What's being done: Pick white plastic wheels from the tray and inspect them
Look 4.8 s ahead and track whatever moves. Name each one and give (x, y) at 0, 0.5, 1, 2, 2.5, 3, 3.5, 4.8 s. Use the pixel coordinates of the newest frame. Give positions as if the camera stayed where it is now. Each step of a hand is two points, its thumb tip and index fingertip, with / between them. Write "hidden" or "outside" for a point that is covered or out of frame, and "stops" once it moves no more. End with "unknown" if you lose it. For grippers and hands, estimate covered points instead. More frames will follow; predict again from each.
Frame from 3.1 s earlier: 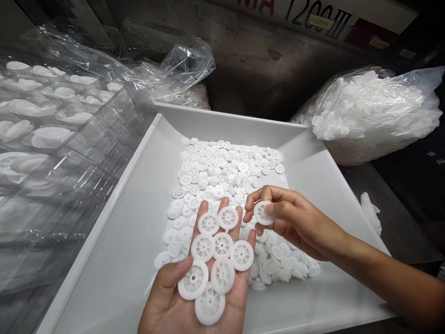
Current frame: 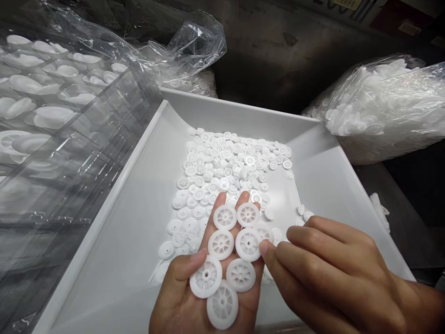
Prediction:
right hand: (284, 279)/(272, 283) (281, 270)/(266, 272) (257, 304)/(247, 318) outside/(232, 316) (237, 318)/(224, 312) (246, 307)/(225, 304) (257, 315)/(228, 301) (258, 271)/(246, 243)

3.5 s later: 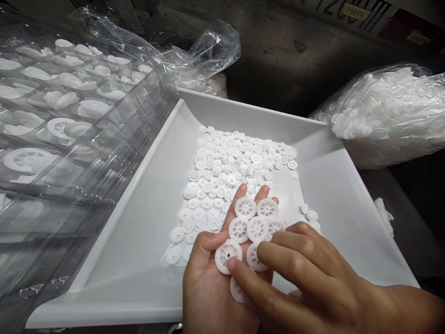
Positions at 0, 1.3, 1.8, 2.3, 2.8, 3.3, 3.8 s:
handful of white plastic wheels: (248, 239) (243, 245) (242, 247) (245, 245) (241, 245) stops
white plastic wheel: hidden hidden hidden hidden (300, 185) (289, 187) (283, 189)
left hand: (231, 231)/(246, 195) (230, 223)/(245, 190) (228, 219)/(237, 188) (228, 220)/(235, 193) (221, 220)/(222, 198) (217, 215)/(229, 191) (220, 219)/(226, 191)
right hand: (265, 275)/(239, 266) (264, 246)/(255, 222) (264, 247)/(256, 227) (292, 227)/(265, 213) (293, 196)/(280, 176) (287, 195)/(271, 176) (281, 196)/(267, 178)

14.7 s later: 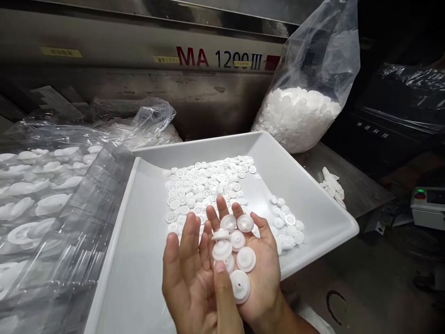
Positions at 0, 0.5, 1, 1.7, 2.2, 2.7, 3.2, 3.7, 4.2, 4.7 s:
left hand: (226, 255)/(172, 232) (209, 271)/(173, 241) unknown
right hand: (251, 214)/(238, 207) (256, 218)/(248, 229) (261, 219)/(255, 236) (261, 220)/(256, 239) (263, 220)/(261, 242) (263, 220)/(260, 242) (260, 216)/(257, 232) (257, 212)/(256, 225) (260, 210)/(253, 210) (262, 211)/(257, 220)

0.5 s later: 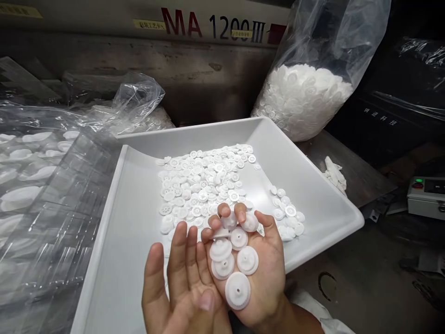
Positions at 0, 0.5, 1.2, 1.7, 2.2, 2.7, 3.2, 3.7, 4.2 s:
handful of white plastic wheels: (234, 252) (234, 261) (231, 259) (231, 260) (233, 256) (235, 251) (225, 248) (224, 248) (222, 251)
right hand: (256, 213)/(247, 226) (261, 214)/(255, 234) (262, 216)/(256, 237) (264, 216)/(262, 242) (265, 216)/(260, 243) (260, 211)/(257, 230) (257, 207)/(256, 222) (261, 204)/(253, 205) (262, 205)/(257, 216)

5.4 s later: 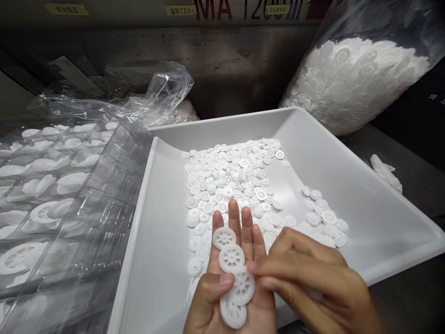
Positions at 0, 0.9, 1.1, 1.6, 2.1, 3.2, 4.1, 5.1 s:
handful of white plastic wheels: (232, 274) (233, 279) (234, 283) (229, 275) (233, 264) (253, 275) (246, 265) (246, 257)
left hand: (228, 266)/(221, 214) (248, 294)/(219, 218) (223, 266)/(218, 216) (217, 248)/(215, 212) (224, 241)/(219, 208) (247, 250)/(240, 211) (224, 248)/(237, 209) (231, 238)/(238, 208)
right hand: (261, 288)/(244, 277) (269, 288)/(245, 282) (269, 289)/(246, 279) (258, 276)/(245, 265) (265, 244)/(252, 241) (257, 234)/(265, 248) (268, 329)/(248, 312) (268, 251)/(241, 237)

